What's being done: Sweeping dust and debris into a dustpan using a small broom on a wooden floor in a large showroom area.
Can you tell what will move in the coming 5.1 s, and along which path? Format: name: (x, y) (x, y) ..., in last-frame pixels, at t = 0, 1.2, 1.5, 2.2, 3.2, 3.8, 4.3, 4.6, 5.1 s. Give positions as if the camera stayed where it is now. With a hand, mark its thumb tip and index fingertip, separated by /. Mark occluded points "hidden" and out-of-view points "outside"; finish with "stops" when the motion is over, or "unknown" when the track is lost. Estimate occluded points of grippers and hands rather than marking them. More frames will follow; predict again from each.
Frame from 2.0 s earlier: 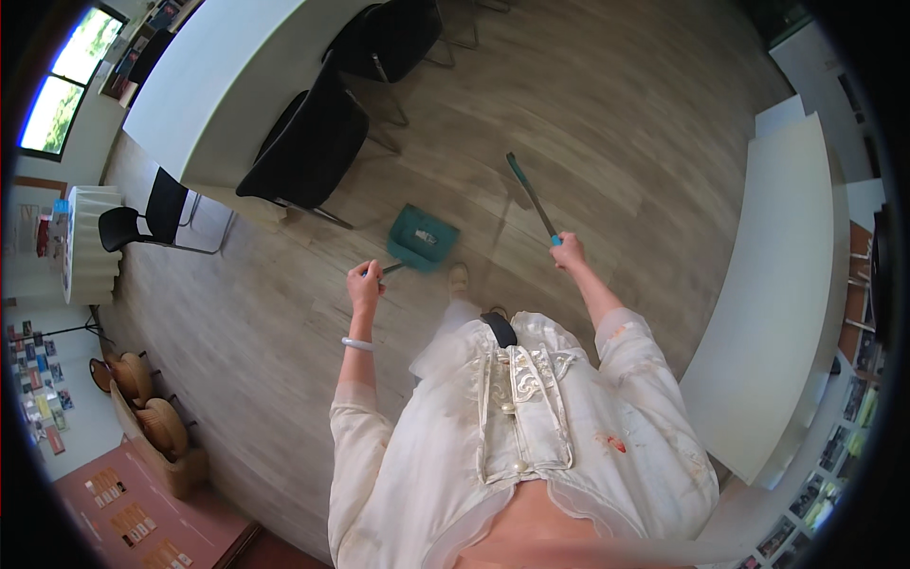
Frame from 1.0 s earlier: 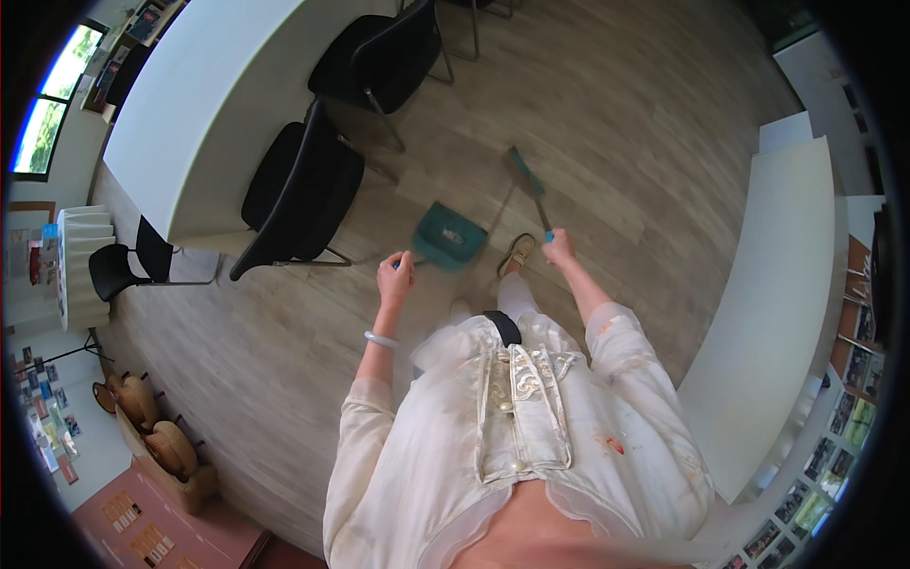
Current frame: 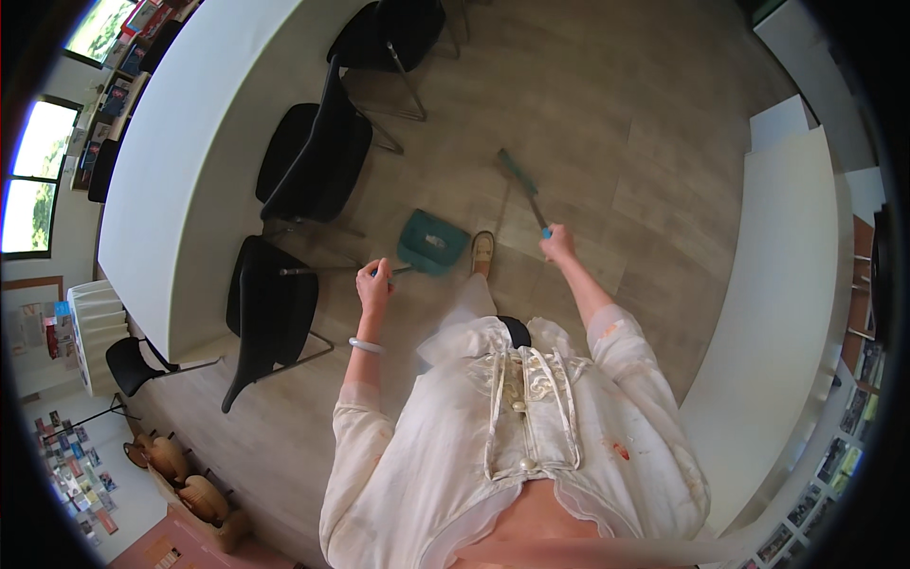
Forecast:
teal long-handled dustpan: (431, 243) (489, 107) (507, 82) (532, 22) outside outside outside outside outside
small teal broom: (532, 201) (525, 131) (552, 85) (556, 48) (574, 13) outside outside outside outside
left hand: (385, 260)/(389, 276) (453, 110)/(455, 124) (463, 77)/(467, 89) (503, 18)/(505, 28) outside outside outside outside outside
right hand: (545, 244)/(544, 240) (565, 151)/(557, 147) (601, 107)/(594, 103) (585, 66)/(580, 64) (608, 21)/(602, 23) outside outside outside outside

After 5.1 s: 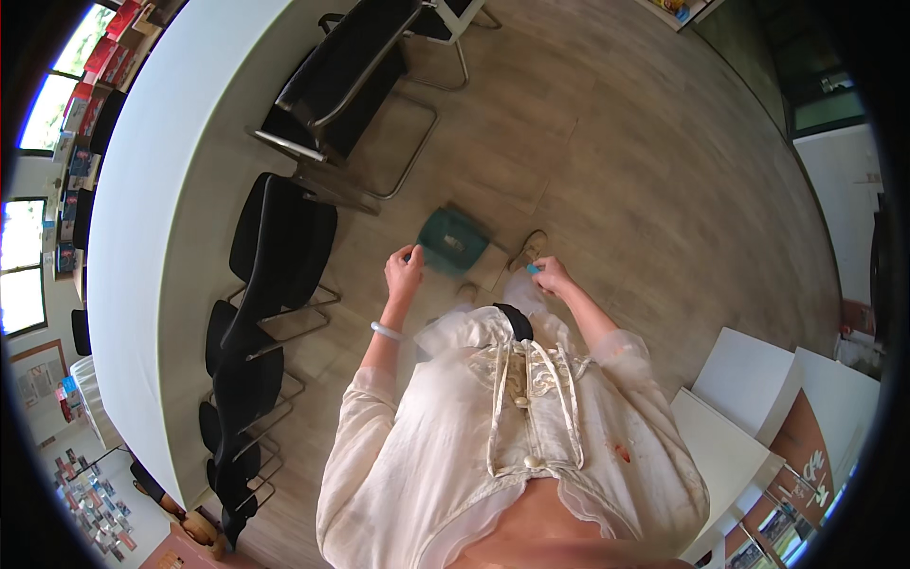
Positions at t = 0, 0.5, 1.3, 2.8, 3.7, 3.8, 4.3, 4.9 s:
teal long-handled dustpan: (452, 242) (506, 183) (549, 118) (567, 63) (558, 49) (555, 48) (539, 53) (566, 26)
small teal broom: (500, 248) (572, 157) (582, 120) (611, 55) (609, 89) (611, 89) (580, 67) (604, 42)
left hand: (417, 248)/(419, 264) (458, 197)/(460, 213) (501, 118)/(503, 132) (537, 159)/(529, 157) (545, 51)/(544, 55) (541, 48)/(537, 51) (521, 62)/(521, 64) (552, 27)/(550, 40)
right hand: (537, 278)/(534, 266) (600, 202)/(598, 191) (629, 169)/(621, 160) (651, 91)/(644, 85) (640, 122)/(636, 120) (643, 118)/(640, 114) (607, 95)/(604, 94) (633, 72)/(629, 69)

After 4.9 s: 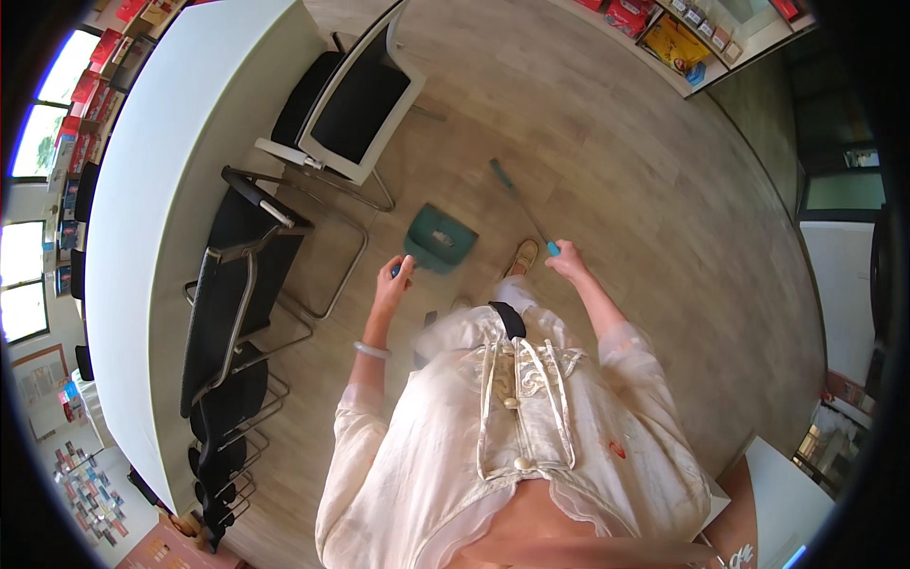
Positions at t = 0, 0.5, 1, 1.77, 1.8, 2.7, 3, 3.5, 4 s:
teal long-handled dustpan: (439, 239) (490, 194) (518, 114) (529, 41) (530, 40) outside outside outside outside
small teal broom: (525, 208) (535, 209) (586, 107) (575, 38) (575, 37) outside (542, 2) outside outside
left hand: (411, 257)/(411, 271) (447, 187)/(448, 198) (478, 118)/(480, 132) (502, 47)/(506, 59) (504, 46)/(508, 57) outside/(517, 3) outside outside outside
right hand: (550, 263)/(551, 249) (586, 236)/(578, 228) (603, 150)/(602, 148) (600, 72)/(599, 71) (597, 72)/(596, 70) (599, 7)/(596, 7) (583, 9)/(575, 8) outside outside

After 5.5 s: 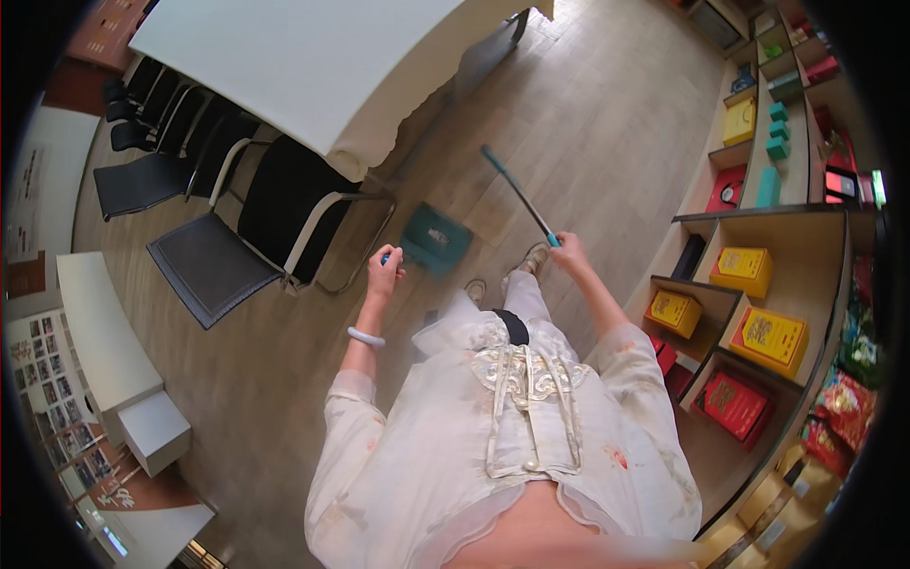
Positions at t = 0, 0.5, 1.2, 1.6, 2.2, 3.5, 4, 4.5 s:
teal long-handled dustpan: (435, 239) (462, 193) (494, 108) (483, 81) (512, 52) (648, 56) (669, 72) (662, 44)
small teal broom: (523, 198) (509, 203) (574, 87) (522, 116) (563, 71) (664, 110) (695, 141) (685, 111)
left hand: (401, 248)/(401, 260) (417, 191)/(419, 202) (445, 112)/(449, 121) (452, 80)/(454, 89) (493, 55)/(493, 63) (628, 42)/(625, 47) (657, 58)/(651, 63) (656, 35)/(650, 39)
right hand: (553, 252)/(552, 242) (562, 224)/(554, 217) (593, 127)/(594, 125) (576, 133)/(570, 132) (582, 105)/(581, 103) (698, 153)/(694, 151) (686, 164)/(686, 167) (690, 135)/(689, 139)

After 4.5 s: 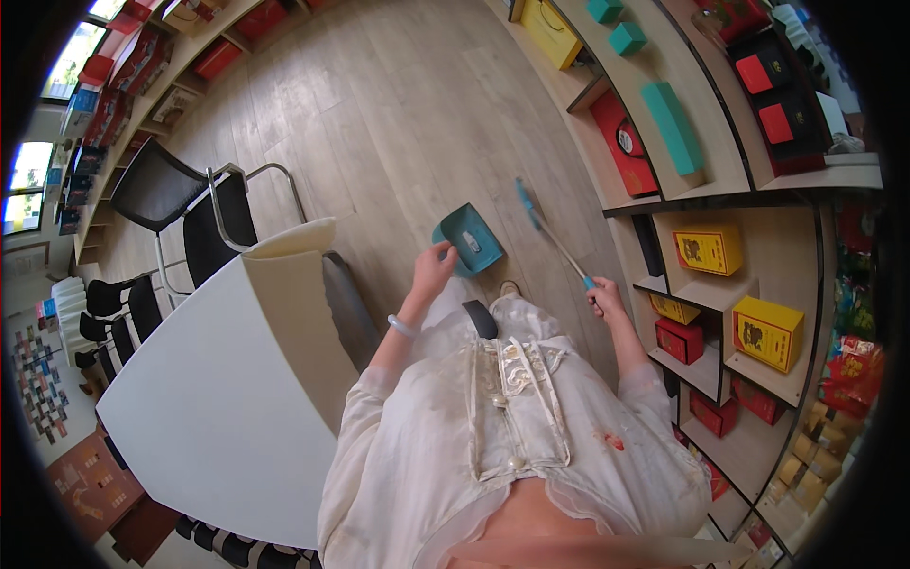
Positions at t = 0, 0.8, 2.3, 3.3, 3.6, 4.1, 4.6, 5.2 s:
teal long-handled dustpan: (468, 240) (414, 202) (448, 129) (338, 193) (305, 201) (281, 189) (252, 168) (235, 169)
small teal broom: (555, 240) (499, 211) (490, 132) (396, 172) (351, 134) (327, 164) (283, 102) (288, 130)
left hand: (453, 249)/(451, 250) (399, 202)/(400, 213) (430, 148)/(437, 156) (327, 207)/(336, 215) (298, 218)/(307, 223) (261, 217)/(270, 219) (242, 200)/(249, 202) (227, 187)/(233, 189)
right hand: (588, 294)/(587, 279) (544, 262)/(547, 247) (549, 144)/(541, 138) (456, 143)/(448, 140) (406, 124)/(400, 121) (365, 128)/(361, 131) (318, 95)/(314, 95) (323, 88)/(323, 91)

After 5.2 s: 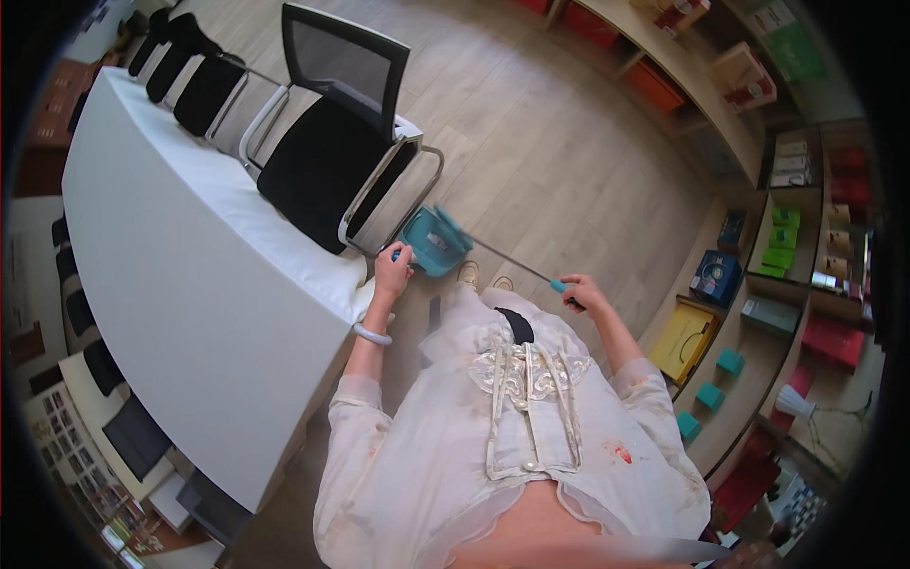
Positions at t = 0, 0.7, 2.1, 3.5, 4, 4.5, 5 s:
teal long-handled dustpan: (434, 242) (500, 214) (675, 242) (670, 133) (681, 127) (730, 152) (739, 163)
small teal broom: (503, 256) (527, 249) (691, 293) (681, 201) (669, 170) (735, 228) (727, 211)
left hand: (408, 246)/(410, 258) (484, 204)/(480, 215) (665, 229)/(657, 234) (665, 121)/(658, 125) (677, 112)/(672, 117) (722, 137)/(716, 140) (734, 142)/(729, 146)
right hand: (565, 295)/(560, 280) (569, 307)/(567, 290) (673, 325)/(673, 325) (682, 244)/(683, 241) (686, 219)/(682, 213) (727, 253)/(728, 251) (737, 251)/(733, 246)

